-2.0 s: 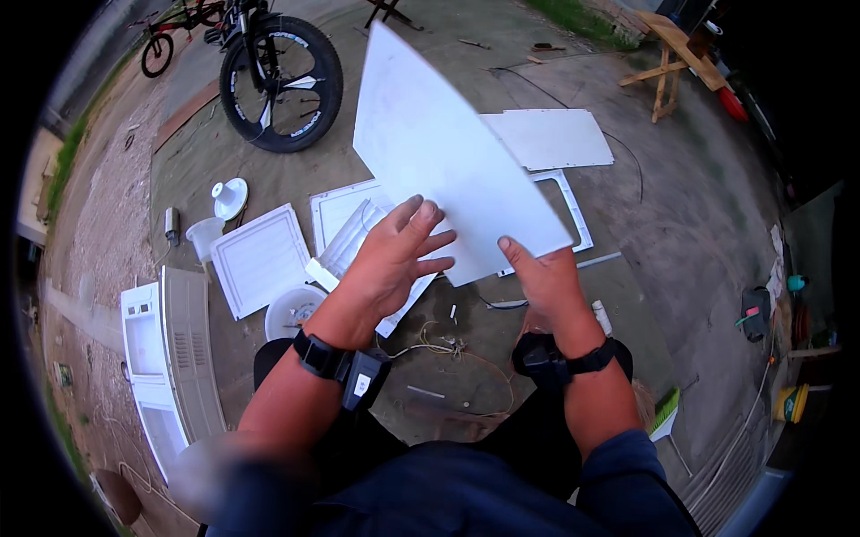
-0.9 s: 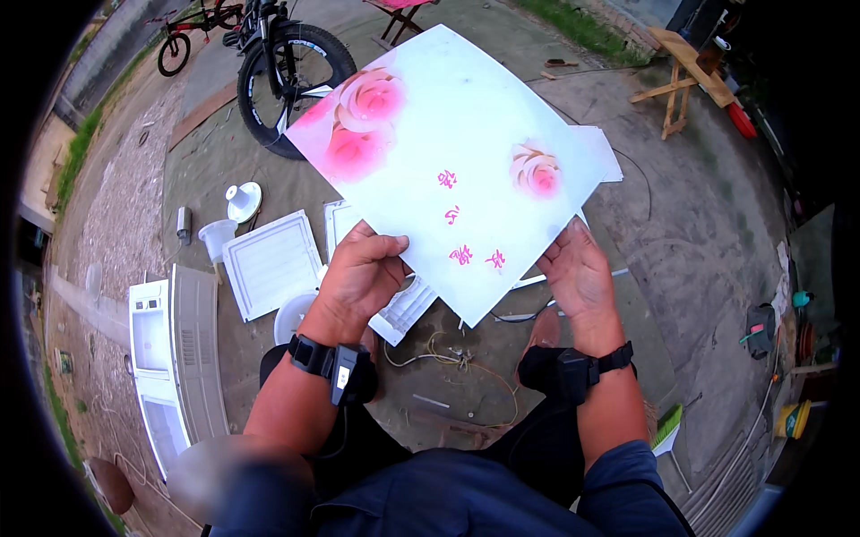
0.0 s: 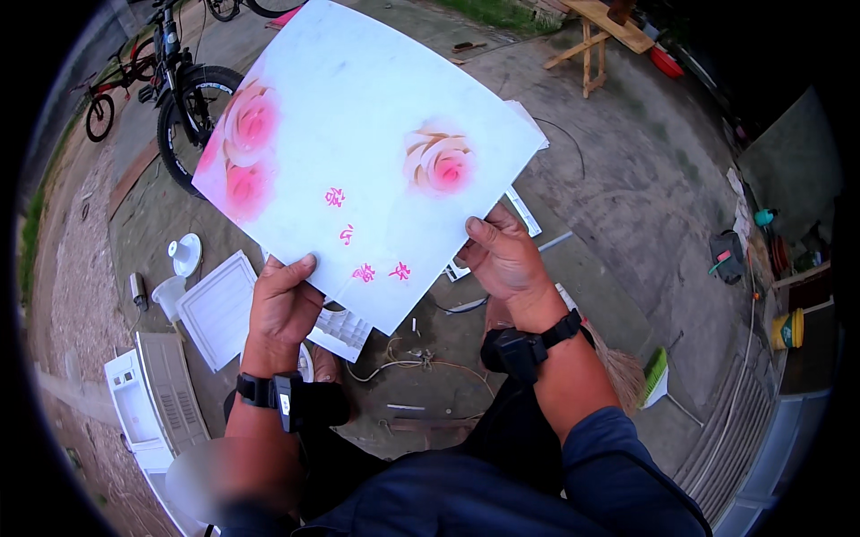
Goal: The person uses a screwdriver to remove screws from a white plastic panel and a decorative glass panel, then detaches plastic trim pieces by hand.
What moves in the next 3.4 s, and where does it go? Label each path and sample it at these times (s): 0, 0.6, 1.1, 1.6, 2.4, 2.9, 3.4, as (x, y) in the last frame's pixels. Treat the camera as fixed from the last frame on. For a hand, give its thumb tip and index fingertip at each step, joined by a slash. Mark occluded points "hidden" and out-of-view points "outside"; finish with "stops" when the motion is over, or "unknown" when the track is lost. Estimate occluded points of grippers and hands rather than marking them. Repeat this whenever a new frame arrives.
white glass panel with pink roses: (363, 156) (354, 160) (304, 175) (260, 180) (265, 186) stops
left hand: (311, 256)/(309, 220) (313, 256)/(309, 221) (261, 241)/(260, 216) (234, 240)/(230, 221) stops
right hand: (475, 223)/(459, 196) (479, 223)/(464, 191) (528, 179)/(506, 173) (555, 175)/(537, 169) (584, 175)/(571, 169) stops

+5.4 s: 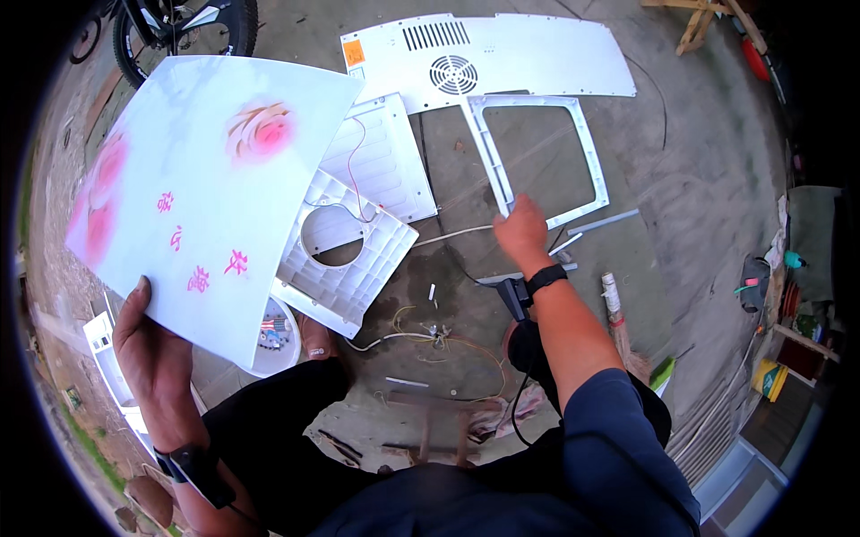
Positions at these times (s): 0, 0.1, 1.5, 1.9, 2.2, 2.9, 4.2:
white glass panel with pink roses: (204, 195) (200, 187) (167, 145) (219, 128) (316, 111) (388, 169) hidden
white rectangular plastic frame: (537, 158) (550, 146) (671, 174) (658, 171) (587, 194) (463, 221) hidden
left hand: (141, 285)/(151, 255) (142, 284)/(151, 251) (146, 280)/(160, 220) (197, 311)/(203, 228) (259, 348)/(268, 237) (333, 368)/(329, 262) unknown
right hand: (499, 218)/(515, 206) (521, 201)/(538, 192) (678, 357)/(690, 300) (660, 367)/(668, 307) (642, 396)/(635, 325) (640, 426)/(599, 324) (704, 459)/(727, 373)

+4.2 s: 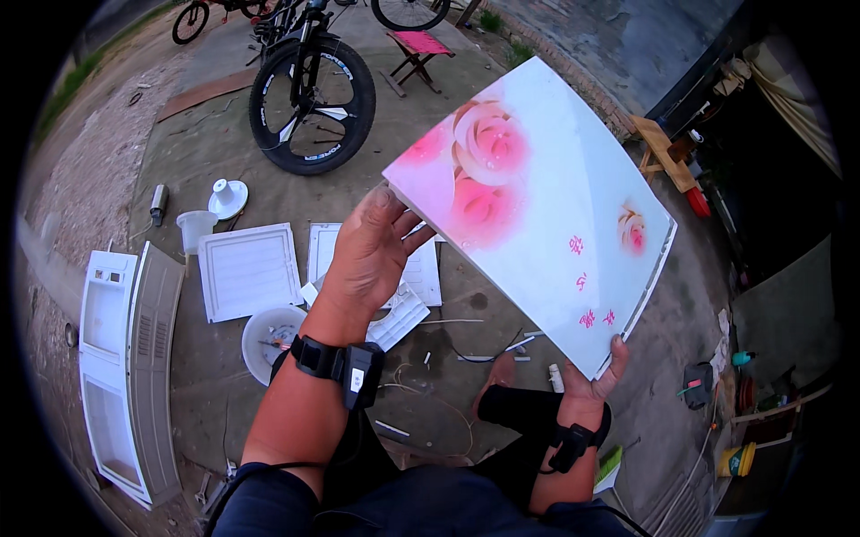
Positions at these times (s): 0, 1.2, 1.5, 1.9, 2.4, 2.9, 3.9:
white glass panel with pink roses: (544, 208) (523, 286) (488, 310) (484, 306) (471, 314) (471, 326) (527, 313)
white rectangular plastic frame: (547, 212) (542, 275) (499, 298) (486, 301) (471, 311) (473, 324) (529, 313)
left hand: (381, 188)/(414, 177) (399, 292)/(408, 294) (376, 319)/(382, 326) (369, 307)/(377, 321) (362, 302)/(359, 325) (357, 305)/(363, 325) (380, 314)/(400, 324)
right hand: (619, 338)/(610, 303) (593, 395)/(585, 363) (574, 373)/(570, 349) (566, 365)/(559, 348) (552, 363)/(541, 355) (550, 375)/(538, 359) (631, 401)/(605, 351)

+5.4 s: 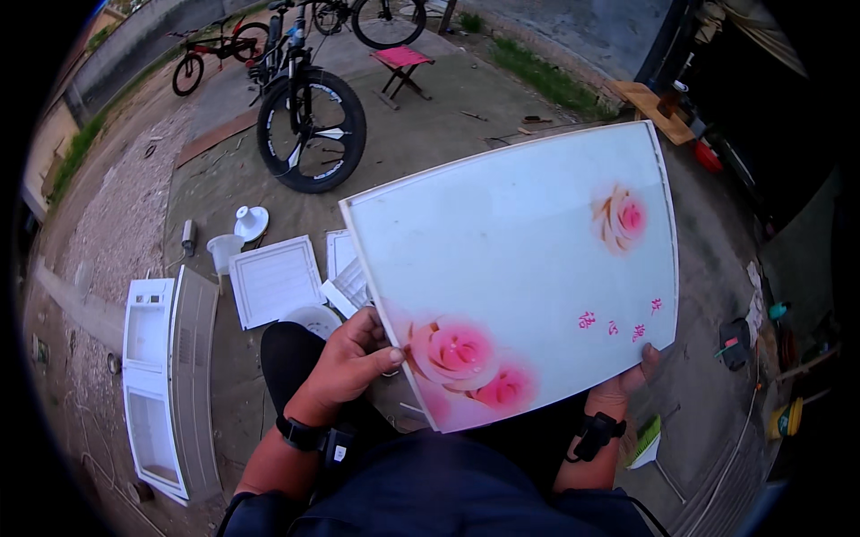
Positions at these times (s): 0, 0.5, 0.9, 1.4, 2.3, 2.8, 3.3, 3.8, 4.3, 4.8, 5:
white glass panel with pink roses: (524, 275) (519, 281) (493, 310) (493, 298) (481, 304) (492, 307) (490, 343) stops
white rectangular plastic frame: (521, 271) (515, 282) (492, 321) (493, 308) (481, 304) (491, 305) (490, 341) stops
left hand: (403, 354)/(405, 312) (401, 307)/(403, 268) (388, 311)/(403, 304) (388, 309)/(396, 295) (381, 279)/(392, 272) (425, 281)/(431, 281) (437, 314)/(440, 317) (435, 322)/(437, 325) (431, 326)/(430, 326) (429, 323)/(429, 325) (428, 329)/(427, 336)
right hand: (647, 348)/(636, 306) (641, 324)/(624, 294) (585, 306)/(577, 288) (587, 328)/(588, 298) (605, 292)/(578, 301) (564, 312)/(554, 322) (559, 351)/(549, 361) (554, 354)/(546, 361) stops

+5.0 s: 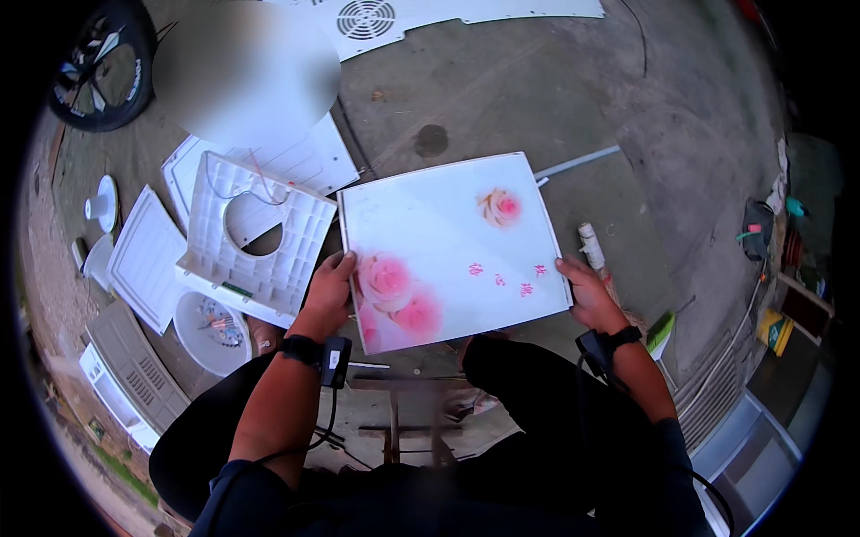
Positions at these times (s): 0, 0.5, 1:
left hand: (354, 254)/(358, 253) (354, 269)/(354, 265) (353, 287)/(358, 286)
right hand: (560, 262)/(545, 262) (543, 269)/(537, 272) (544, 259)/(536, 265)

